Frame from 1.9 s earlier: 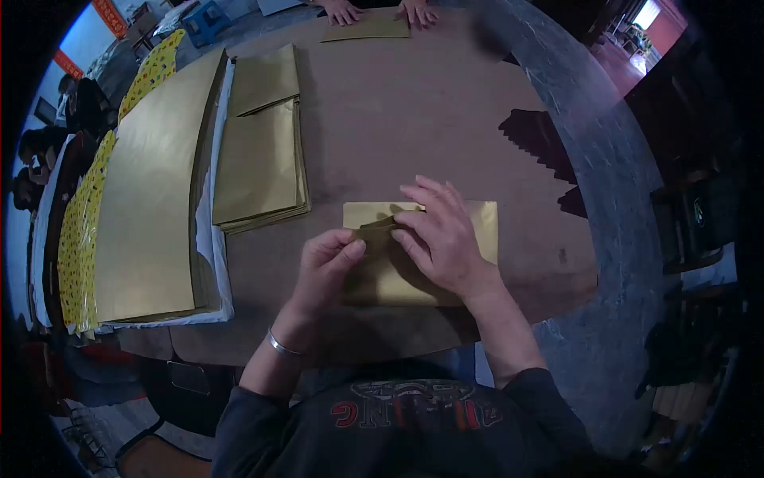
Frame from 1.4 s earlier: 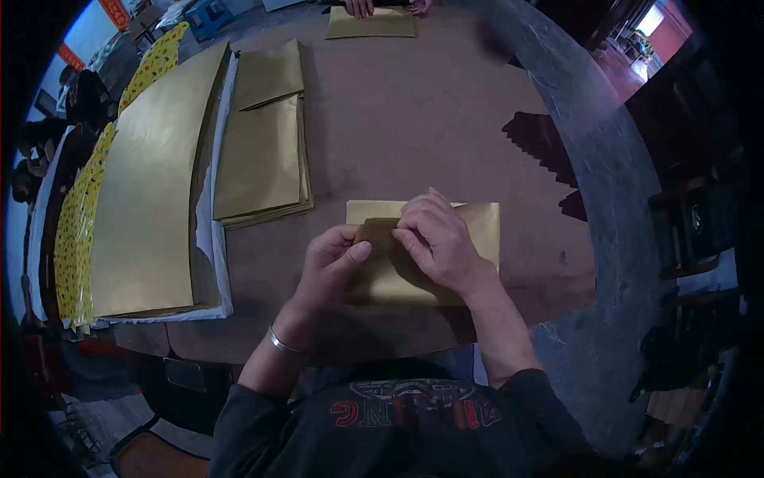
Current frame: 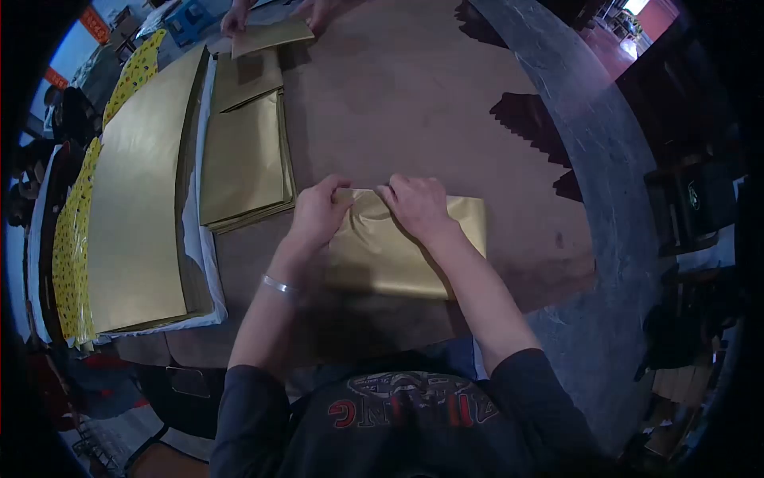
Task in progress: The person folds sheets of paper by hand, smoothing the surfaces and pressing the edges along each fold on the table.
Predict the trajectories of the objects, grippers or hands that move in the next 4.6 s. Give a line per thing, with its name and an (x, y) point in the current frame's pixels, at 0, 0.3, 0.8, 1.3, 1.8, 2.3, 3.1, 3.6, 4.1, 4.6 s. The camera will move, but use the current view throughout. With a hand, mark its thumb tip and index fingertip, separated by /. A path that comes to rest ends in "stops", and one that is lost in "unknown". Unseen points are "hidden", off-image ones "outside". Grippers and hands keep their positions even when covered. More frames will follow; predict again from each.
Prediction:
left hand: (350, 201)/(346, 184) (348, 198)/(345, 185) (348, 198)/(348, 186) (348, 200)/(343, 186) (351, 203)/(352, 192) (350, 205)/(352, 191) (353, 206)/(352, 192) (356, 212)/(355, 198) (398, 310)/(420, 281) (437, 342)/(457, 307)
right hand: (378, 189)/(397, 192) (382, 188)/(400, 189) (423, 188)/(437, 190) (453, 183)/(467, 189) (351, 243)/(356, 210) (430, 228)/(456, 194) (393, 198)/(391, 171) (355, 190)/(352, 166) stops

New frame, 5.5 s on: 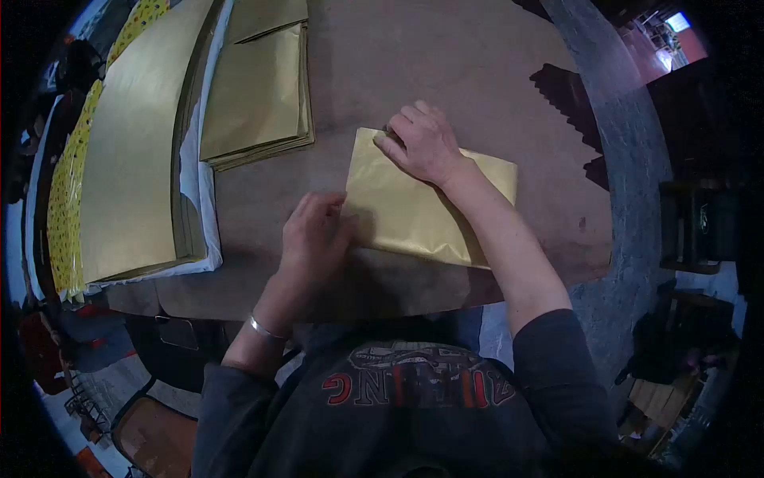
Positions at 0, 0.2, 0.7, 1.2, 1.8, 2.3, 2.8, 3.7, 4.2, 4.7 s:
gold paper sheet: (430, 201) (430, 202) (434, 201) (433, 201) (432, 203) (436, 202) (444, 204) (480, 218) (483, 210) (478, 219)
left hand: (353, 225)/(342, 190) (392, 275)/(400, 228) (505, 276)/(526, 231) (510, 253)/(530, 225) (370, 251)/(374, 206) (402, 197)/(405, 171) (422, 197)/(427, 162) (423, 354)/(429, 346) (502, 314)/(506, 307) (505, 235)/(519, 203)
right hand: (382, 140)/(399, 134) (381, 137)/(397, 134) (382, 143)/(397, 136) (382, 141)/(396, 136) (383, 139)/(397, 133) (493, 134)/(499, 130) (507, 181)/(513, 182) (600, 220)/(606, 214) (568, 256)/(583, 238) (553, 253)/(561, 234)

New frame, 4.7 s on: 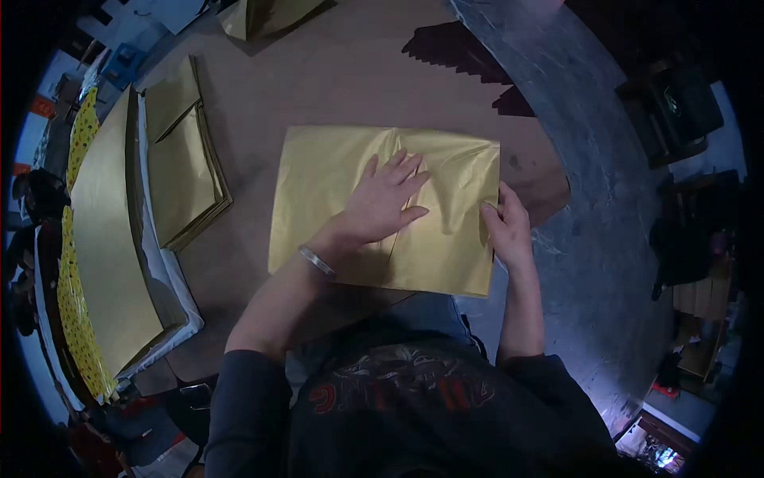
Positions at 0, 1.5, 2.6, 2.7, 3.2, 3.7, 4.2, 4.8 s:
gold paper sheet: (389, 207) (401, 198) (407, 201) (408, 201) (413, 201) (414, 203) (418, 208) (410, 204)
left hand: (421, 210)/(425, 173) (399, 196)/(399, 169) (466, 271)/(468, 240) (480, 267)/(481, 241) (483, 260)/(490, 248) (482, 263)/(485, 257) (478, 254)/(480, 247) (426, 243)/(426, 186)
right hand: (484, 206)/(489, 183) (494, 191)/(492, 189) (511, 206)/(500, 219) (513, 209)/(500, 220) (515, 208)/(501, 219) (513, 208)/(500, 222) (500, 222)/(501, 232) (500, 221)/(502, 230)

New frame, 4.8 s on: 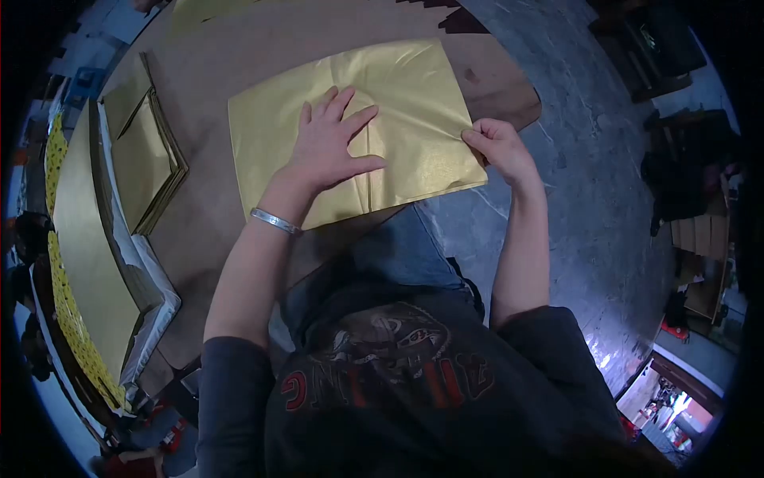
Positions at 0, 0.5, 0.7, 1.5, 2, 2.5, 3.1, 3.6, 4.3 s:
gold paper sheet: (358, 129) (354, 131) (340, 133) (321, 106) (331, 110) (325, 102) (329, 103) (327, 101) (309, 110)
left hand: (381, 166)/(373, 108) (317, 154)/(310, 127) (242, 163)/(214, 147) (265, 176)/(251, 156) (265, 180)/(248, 157) (311, 186)/(306, 166) (315, 188)/(307, 167) (320, 173)/(316, 151) (235, 204)/(235, 178)
right hand: (462, 133)/(467, 144) (463, 131)/(464, 141) (459, 128)/(464, 138) (260, 149)/(273, 108) (399, 117)/(417, 85) (453, 114)/(434, 100) (455, 116)/(445, 106) (458, 135)/(447, 127) (451, 119)/(444, 111)

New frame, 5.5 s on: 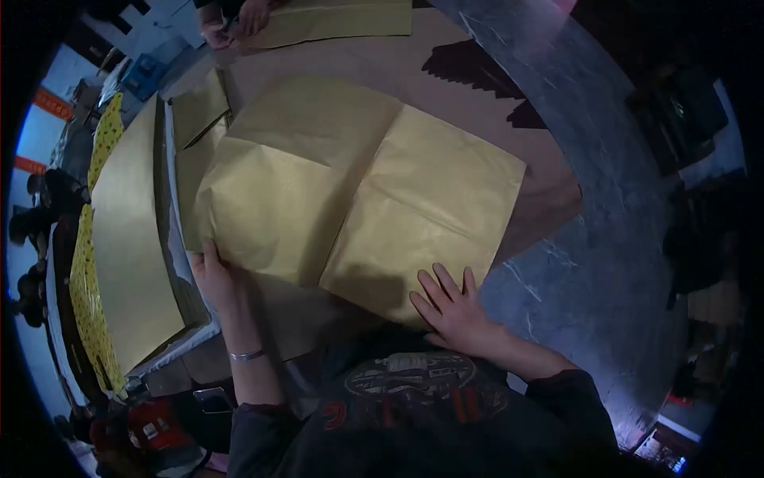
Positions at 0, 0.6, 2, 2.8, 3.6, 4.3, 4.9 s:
left hand: (198, 239)/(199, 226) (228, 254)/(222, 243) (386, 240)/(393, 200) (329, 183)/(326, 150) (350, 154)/(348, 139) (345, 149)/(323, 121) (338, 145)/(328, 124)
right hand: (430, 339)/(415, 297) (484, 276)/(477, 258) (292, 204)/(305, 164) (404, 125)/(424, 103) (358, 159)/(363, 139) (376, 146)/(380, 124) (376, 166)/(376, 143)

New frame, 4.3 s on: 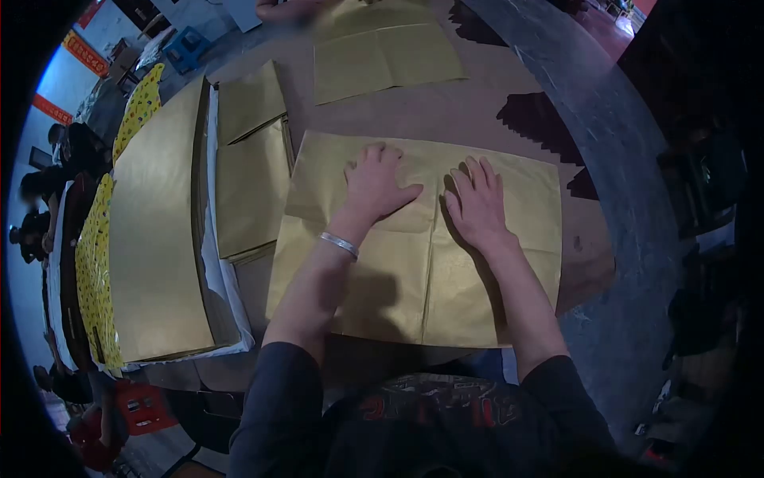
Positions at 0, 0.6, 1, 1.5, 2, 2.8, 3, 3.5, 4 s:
gold paper sheet: (427, 234) (428, 238) (428, 239) (427, 234) (424, 243) (451, 241) (457, 239) (461, 229) (460, 228)
left hand: (415, 190)/(395, 154) (407, 183)/(401, 158) (344, 163)/(338, 138) (329, 146)/(328, 129) (328, 152)/(327, 137) (457, 256)/(464, 234) (503, 277)/(514, 255) (410, 271)/(408, 243) (341, 277)/(322, 257)
right hand: (449, 195)/(456, 172) (445, 216)/(448, 191) (522, 191)/(535, 172) (534, 173)/(543, 159) (538, 176)/(545, 169) (558, 326)/(548, 334) (547, 323)/(539, 331) (597, 257)/(601, 256) (592, 235)/(592, 231)

